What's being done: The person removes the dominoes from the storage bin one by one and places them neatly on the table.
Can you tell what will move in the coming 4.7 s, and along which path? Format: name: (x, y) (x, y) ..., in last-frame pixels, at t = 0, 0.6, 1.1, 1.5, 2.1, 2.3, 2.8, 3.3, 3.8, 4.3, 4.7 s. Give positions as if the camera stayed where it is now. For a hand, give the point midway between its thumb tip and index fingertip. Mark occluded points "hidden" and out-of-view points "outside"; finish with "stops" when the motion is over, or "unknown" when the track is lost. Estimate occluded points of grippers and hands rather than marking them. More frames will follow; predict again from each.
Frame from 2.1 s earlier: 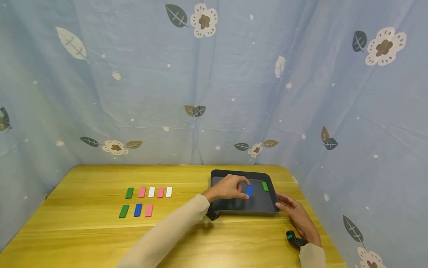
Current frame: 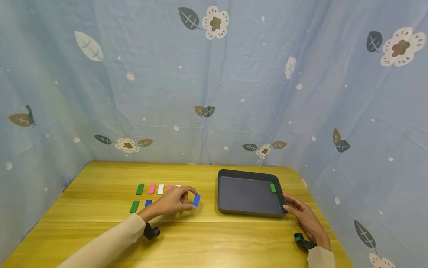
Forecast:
blue domino: (197, 199) (176, 201) (169, 205) stops
left hand: (195, 202) (174, 203) (167, 207) (166, 208) (169, 201) (177, 193) (200, 181) (222, 178) (246, 177) (263, 180) (268, 182)

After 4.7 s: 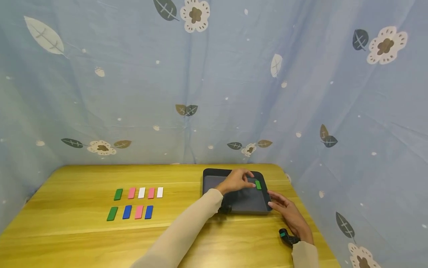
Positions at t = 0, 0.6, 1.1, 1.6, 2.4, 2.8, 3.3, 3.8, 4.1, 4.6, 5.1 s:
green domino: (258, 185) (258, 185) (258, 185) (258, 185) (257, 185) (257, 185) (254, 180) (250, 177) (251, 176) (241, 177) (229, 182)
left hand: (253, 182) (254, 181) (255, 184) (255, 185) (254, 185) (256, 185) (253, 181) (250, 177) (250, 177) (241, 178) (228, 183)

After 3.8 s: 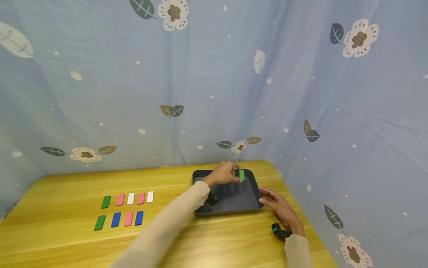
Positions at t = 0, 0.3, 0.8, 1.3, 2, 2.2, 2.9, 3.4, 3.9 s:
green domino: (241, 175) (242, 175) (232, 176) (219, 182) (202, 191) (196, 193) (177, 204) (162, 208) (153, 214)
left hand: (241, 176) (241, 176) (231, 177) (218, 183) (200, 193) (195, 196) (174, 207) (160, 210) (152, 216)

